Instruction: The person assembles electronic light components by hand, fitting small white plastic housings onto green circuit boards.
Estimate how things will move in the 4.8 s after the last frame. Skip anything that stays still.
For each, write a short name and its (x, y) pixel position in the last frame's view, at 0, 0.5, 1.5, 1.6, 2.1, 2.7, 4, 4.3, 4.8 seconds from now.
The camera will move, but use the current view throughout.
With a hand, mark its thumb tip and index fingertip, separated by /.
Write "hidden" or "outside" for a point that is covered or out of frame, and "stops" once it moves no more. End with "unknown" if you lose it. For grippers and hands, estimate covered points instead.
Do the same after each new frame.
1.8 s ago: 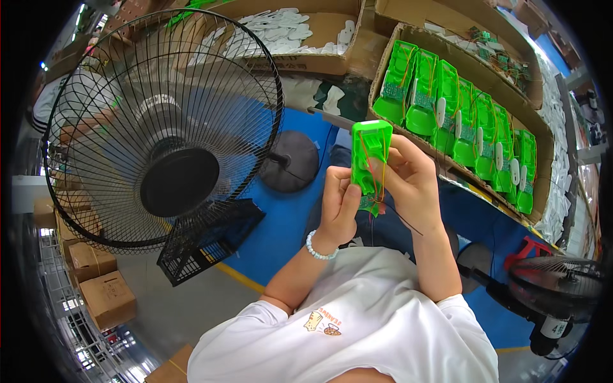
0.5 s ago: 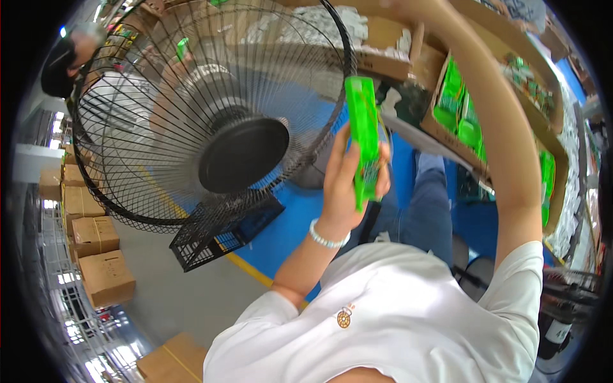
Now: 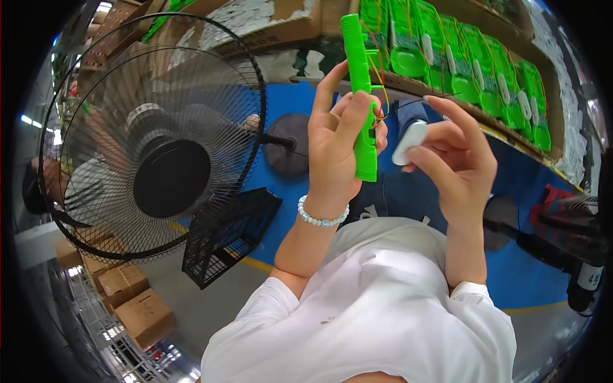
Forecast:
green plastic housing with wired circuit board: (361, 98) (418, 107) (409, 106) (407, 111) (406, 113) (405, 115) (423, 117) (428, 116) (414, 118)
white oval plastic cover: (410, 143) (440, 141) (421, 145) (438, 137) (434, 138) (431, 136) (441, 146) (440, 145) (440, 140)
left hand: (360, 92)/(350, 65) (427, 104)/(408, 77) (396, 101)/(390, 73) (396, 96)/(390, 71) (395, 89)/(402, 68) (390, 92)/(391, 76) (407, 105)/(398, 76) (415, 105)/(406, 76) (401, 105)/(404, 78)
right hand: (416, 150)/(424, 108) (449, 141)/(452, 120) (428, 147)/(428, 119) (444, 135)/(443, 109) (446, 136)/(447, 115) (443, 134)/(443, 111) (439, 154)/(442, 144) (442, 149)/(443, 144) (445, 147)/(446, 127)

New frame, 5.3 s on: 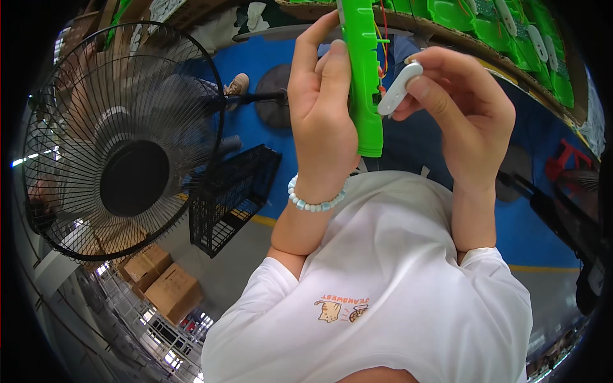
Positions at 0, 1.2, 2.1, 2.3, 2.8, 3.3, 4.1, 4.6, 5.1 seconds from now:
green plastic housing with wired circuit board: (362, 62) (362, 60) (367, 55) (356, 54) (369, 55) (370, 56) (352, 53) stops
white oval plastic cover: (399, 89) (382, 87) (380, 91) (369, 76) (372, 89) (374, 94) (340, 87) stops
left hand: (335, 39)/(339, 18) (330, 46)/(333, 15) (341, 51)/(336, 14) (327, 41)/(340, 18) (335, 49)/(352, 26) (335, 56)/(358, 34) (304, 54)/(357, 35) (308, 62)/(358, 41) (313, 62)/(367, 52)
right hand: (413, 87)/(410, 53) (390, 80)/(393, 61) (379, 83)/(389, 76) (372, 66)/(370, 53) (376, 107)/(387, 73) (375, 114)/(381, 89) (381, 115)/(378, 90) (376, 121)/(371, 96) (379, 128)/(374, 98)

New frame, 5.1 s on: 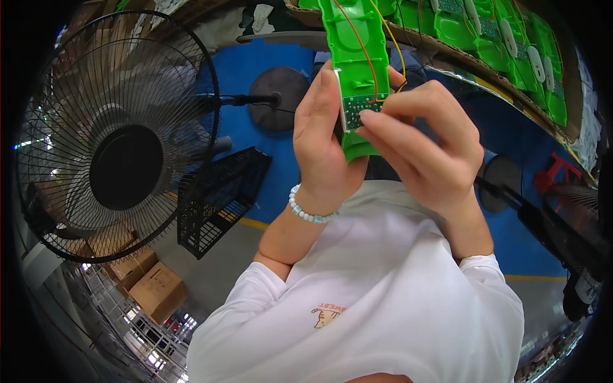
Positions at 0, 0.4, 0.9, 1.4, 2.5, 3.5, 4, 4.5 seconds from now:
green plastic housing with wired circuit board: (360, 67) (341, 53) (544, 43) (538, 47) (549, 62) stops
white oval plastic cover: (341, 101) (368, 123) (536, 57) (529, 56) hidden hidden hidden hidden
small green circuit board with wires and white light: hidden hidden hidden hidden hidden hidden (319, 71) (374, 89)
left hand: (318, 73)/(372, 67) (354, 108)/(358, 43) (353, 87)/(362, 54) (322, 75)/(335, 51) outside unknown
right hand: (378, 142)/(377, 114) (378, 144)/(403, 85) (543, 75)/(564, 81) (539, 78)/(557, 79) unknown

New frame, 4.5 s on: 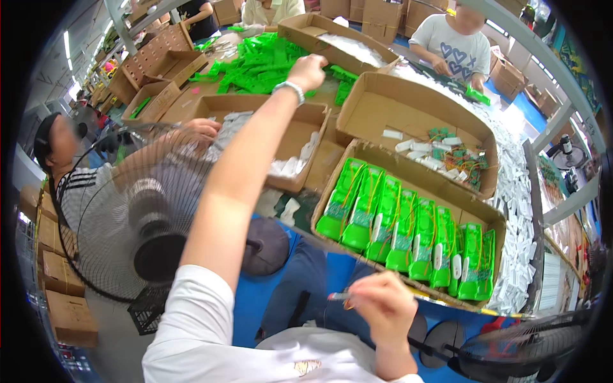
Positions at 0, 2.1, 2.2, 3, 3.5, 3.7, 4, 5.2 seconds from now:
small green circuit board with wires and white light: (341, 297) (346, 275) (345, 274) (345, 278) (340, 280) (342, 281) (342, 285) (328, 272)
green plastic housing: hidden (348, 243) (347, 243) (349, 245) (344, 248) (347, 249) (349, 252) (322, 242)
left hand: (319, 71)/(325, 62) (334, 270)/(327, 217) (333, 271)/(326, 218) (330, 276)/(331, 225) (330, 275)/(323, 232) (329, 277)/(324, 237) (330, 280)/(328, 242) (324, 266)/(310, 202)
right hand: (352, 300)/(355, 291) (362, 271)/(370, 257) (361, 272)/(368, 257) (357, 274)/(367, 259) (346, 278)/(353, 244) (345, 278)/(353, 244) (346, 283)/(353, 251) (362, 309)/(372, 279)

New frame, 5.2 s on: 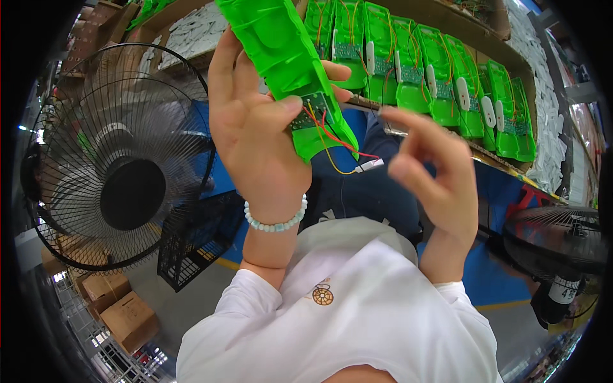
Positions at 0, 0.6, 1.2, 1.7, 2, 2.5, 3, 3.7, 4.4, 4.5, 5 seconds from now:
small green circuit board with wires and white light: (309, 111) (319, 108) (334, 171) (344, 222) (348, 227) (341, 206) (339, 173) (303, 174) (295, 178) (294, 179) (289, 182)
green plastic housing: (285, 65) (291, 56) (357, 132) (375, 169) (367, 172) (353, 155) (340, 127) (294, 143) (237, 179) (226, 161) (277, 152)
left hand: (296, 97)/(253, 24) (300, 98)/(231, 41) (347, 163)/(339, 102) (332, 172)/(366, 131) (334, 185)/(364, 155) (326, 174)/(329, 141) (311, 126)/(346, 111) (272, 151)/(295, 125) (228, 185)/(234, 148) (215, 159)/(222, 129) (254, 142)/(273, 111)
right hand: (382, 169)/(386, 121) (399, 150)/(413, 123) (417, 112)/(425, 91) (406, 125)/(403, 92) (374, 124)/(374, 111) (366, 163)/(349, 132) (365, 119)/(364, 88) (228, 30)/(231, 17) (236, 7)/outside outside (321, 185)/(315, 156)

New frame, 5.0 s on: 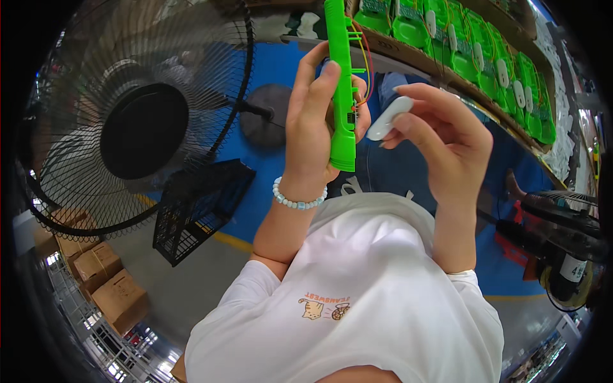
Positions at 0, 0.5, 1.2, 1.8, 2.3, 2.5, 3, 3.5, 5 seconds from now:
small green circuit board with wires and white light: (351, 119) (376, 127) hidden hidden hidden (395, 103) (389, 96) (424, 93) hidden
green plastic housing: (342, 84) (370, 94) (392, 80) (390, 78) (391, 81) (383, 76) (386, 64) (400, 47) hidden
white oval plastic cover: (389, 119) (393, 121) (400, 107) (402, 110) (402, 106) (380, 94) (372, 84) (412, 97) hidden
left hand: (325, 65)/(337, 46) (372, 77)/(360, 55) (381, 69)/(372, 42) (379, 74)/(371, 43) (387, 69)/(394, 64) (377, 65)/(394, 62) (358, 54)/(386, 43) (406, 78)/(392, 39) (405, 18)/outside
right hand: (401, 117)/(398, 86) (402, 119)/(401, 97) (405, 104)/(406, 98) (404, 106)/(412, 106) (406, 96)/(408, 102) (426, 97)/(421, 82) (417, 111)/(426, 93) (413, 124)/(435, 88) outside

